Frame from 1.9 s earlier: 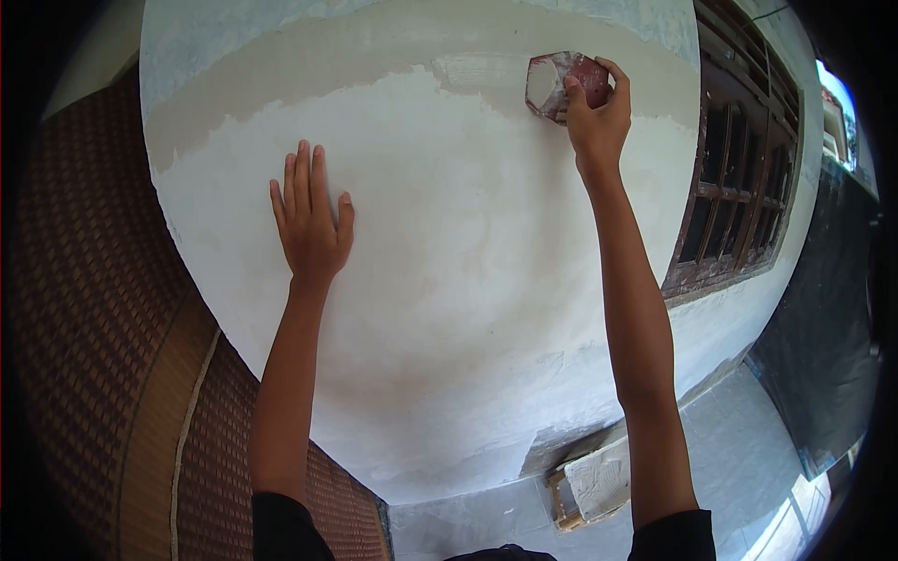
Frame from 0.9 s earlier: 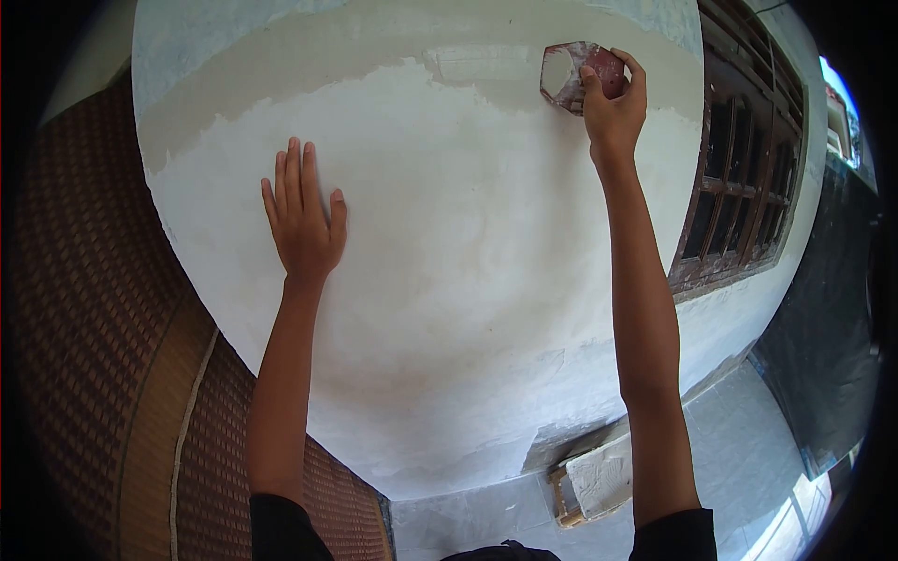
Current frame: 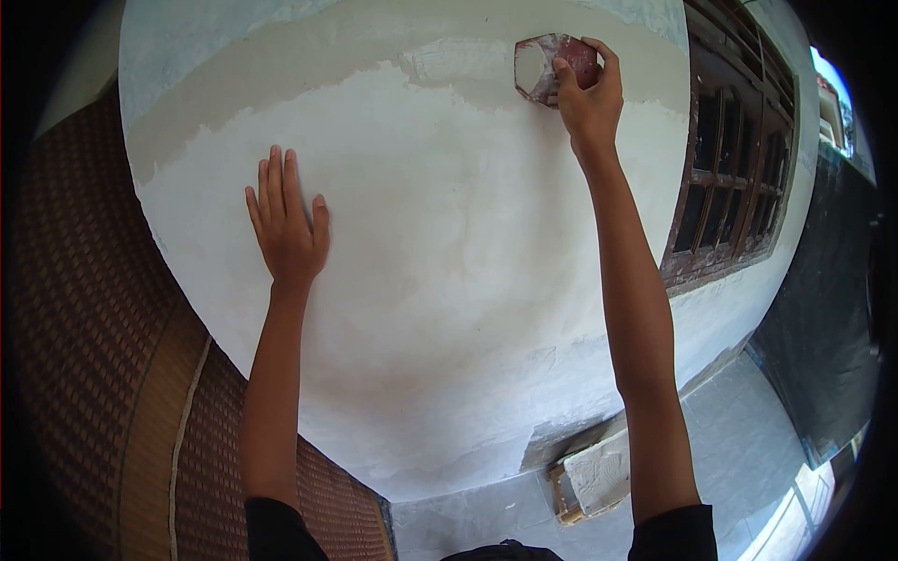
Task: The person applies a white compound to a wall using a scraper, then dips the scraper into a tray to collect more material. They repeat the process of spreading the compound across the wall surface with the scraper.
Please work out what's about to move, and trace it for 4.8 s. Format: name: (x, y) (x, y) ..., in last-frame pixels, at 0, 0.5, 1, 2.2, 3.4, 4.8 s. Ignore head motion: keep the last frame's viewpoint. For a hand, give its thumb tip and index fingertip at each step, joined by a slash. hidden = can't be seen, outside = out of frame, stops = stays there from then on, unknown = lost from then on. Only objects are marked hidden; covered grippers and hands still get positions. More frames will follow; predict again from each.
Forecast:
red plastic scraper: (554, 69) (459, 55) (540, 64) (456, 54) (432, 61) (461, 62)
right hand: (559, 66)/(582, 45) (458, 46)/(486, 16) (543, 58)/(567, 38) (455, 44)/(485, 17) (432, 49)/(460, 22) (463, 45)/(487, 26)

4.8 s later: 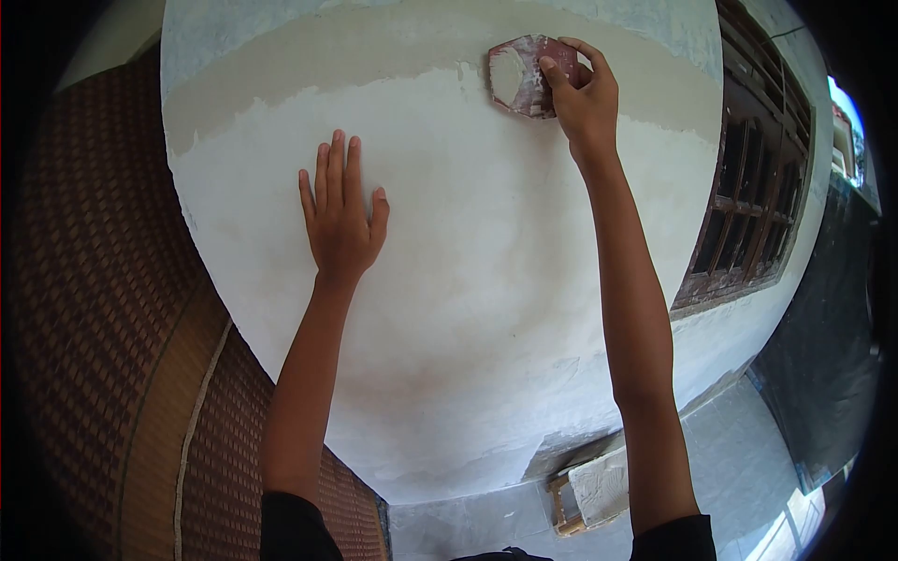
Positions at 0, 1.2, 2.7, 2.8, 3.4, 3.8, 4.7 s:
red plastic scraper: (532, 76) (554, 100) (548, 72) (534, 72) (522, 72) (628, 94) (523, 52)
right hand: (537, 60)/(558, 45) (564, 86)/(580, 71) (562, 59)/(582, 45) (549, 56)/(569, 42) (538, 56)/(558, 40) (643, 85)/(656, 80) (528, 35)/(536, 16)

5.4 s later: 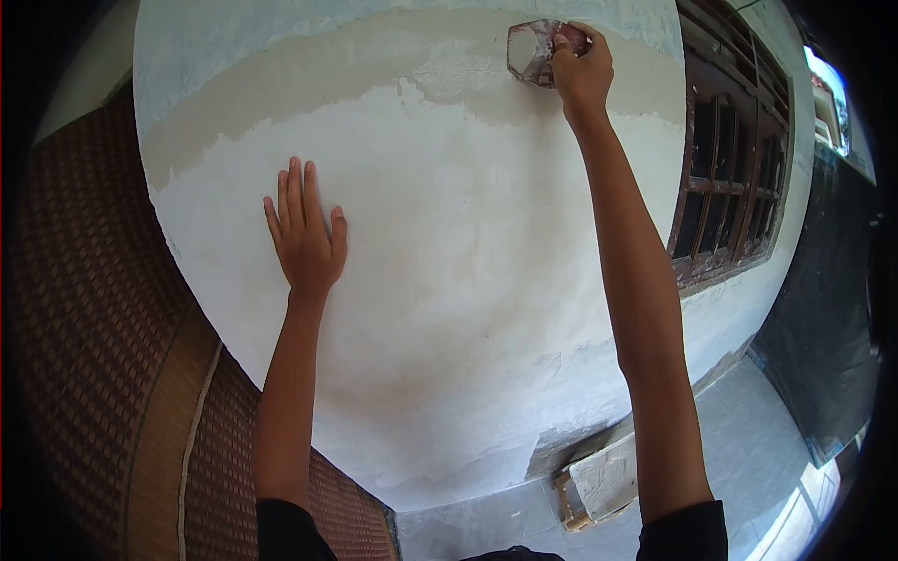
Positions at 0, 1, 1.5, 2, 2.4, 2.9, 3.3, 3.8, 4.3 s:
red plastic scraper: (544, 52) (511, 40) (463, 55) (482, 80) (488, 87) (535, 80) (540, 76) (538, 80) (483, 84)
right hand: (558, 37)/(570, 27) (519, 26)/(525, 13) (485, 32)/(492, 15) (496, 62)/(506, 44) (503, 70)/(513, 55) (544, 65)/(556, 54) (551, 62)/(561, 49) (552, 69)/(564, 58) (502, 67)/(515, 50)

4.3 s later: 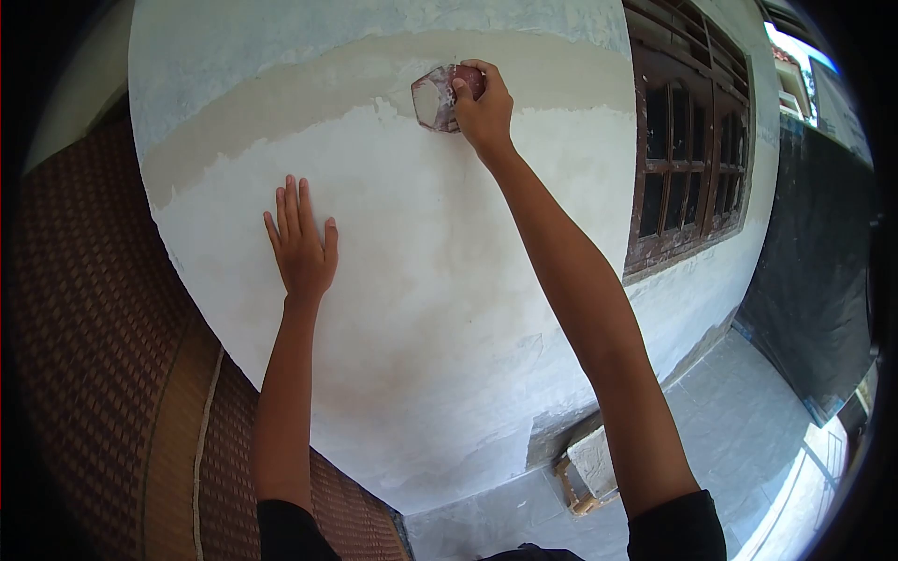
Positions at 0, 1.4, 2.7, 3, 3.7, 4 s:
red plastic scraper: (446, 97) (658, 445) (620, 468) (618, 466) (618, 462) (628, 472)
left hand: (324, 220)/(302, 182) (587, 472)/(585, 465) (594, 492)/(580, 486) stops
right hand: (461, 80)/(471, 65) (664, 439)/(663, 435) (624, 465)/(616, 465) (621, 462)/(613, 463) (623, 459)/(617, 461) (633, 472)/(626, 472)

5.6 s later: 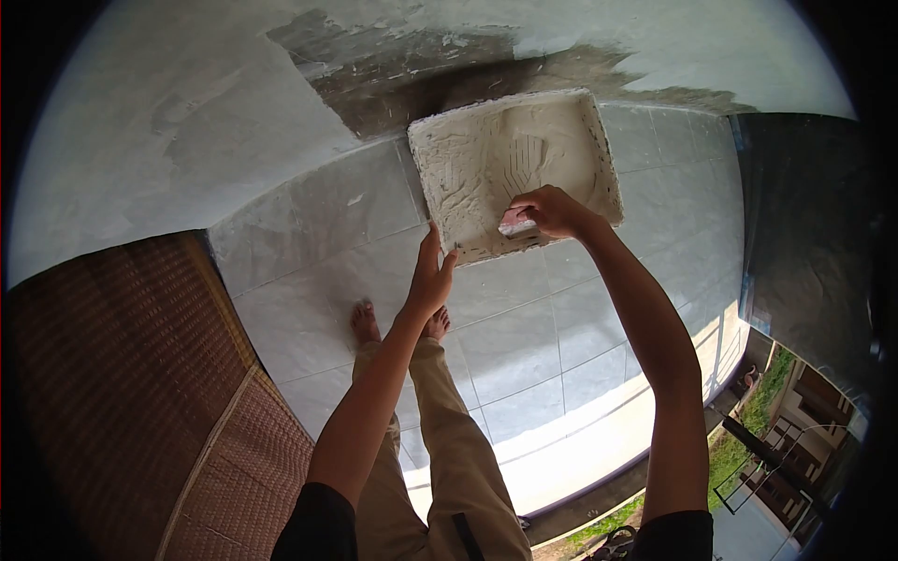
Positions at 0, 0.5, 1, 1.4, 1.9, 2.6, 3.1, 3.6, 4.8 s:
red plastic scraper: (516, 220) (530, 217) (539, 219) (539, 207) (551, 186) hidden hidden hidden hidden
left hand: (455, 252)/(432, 221) (454, 251)/(431, 218) (454, 253)/(430, 219) (452, 256)/(431, 225) (412, 233)/(405, 205) unknown
right hand: (527, 215)/(511, 210) (532, 209)/(518, 203) (540, 211)/(527, 206) (537, 194)/(531, 188) (567, 176)/(549, 162) unknown

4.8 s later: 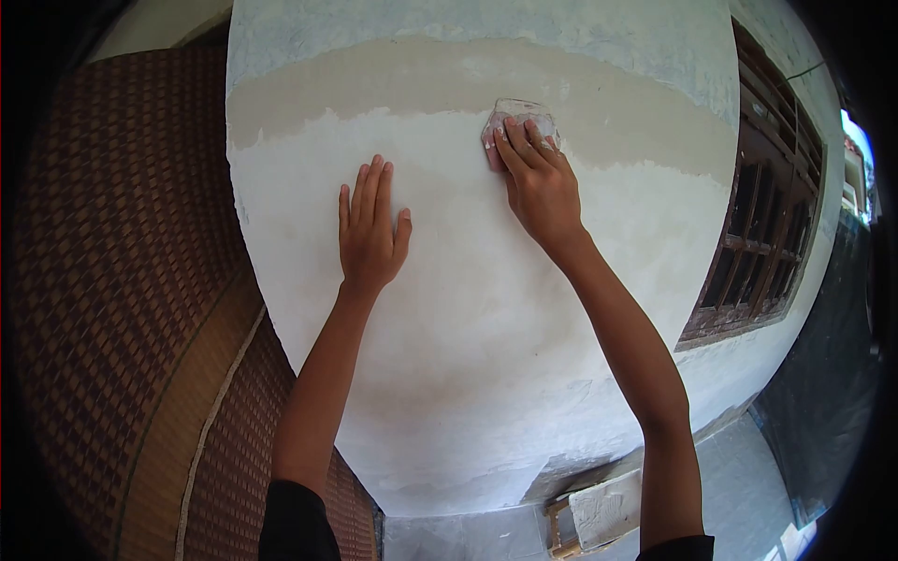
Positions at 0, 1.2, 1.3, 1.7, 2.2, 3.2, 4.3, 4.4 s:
red plastic scraper: (518, 135) (524, 145) (529, 160) (561, 141) (541, 127) (566, 130) (544, 135) (556, 142)
right hand: (514, 160)/(499, 133) (534, 177)/(508, 148) (540, 190)/(513, 163) (568, 148)/(573, 127) (551, 120)/(563, 94) (580, 128)/(597, 102) (561, 136)/(580, 112) (570, 141)/(589, 118)

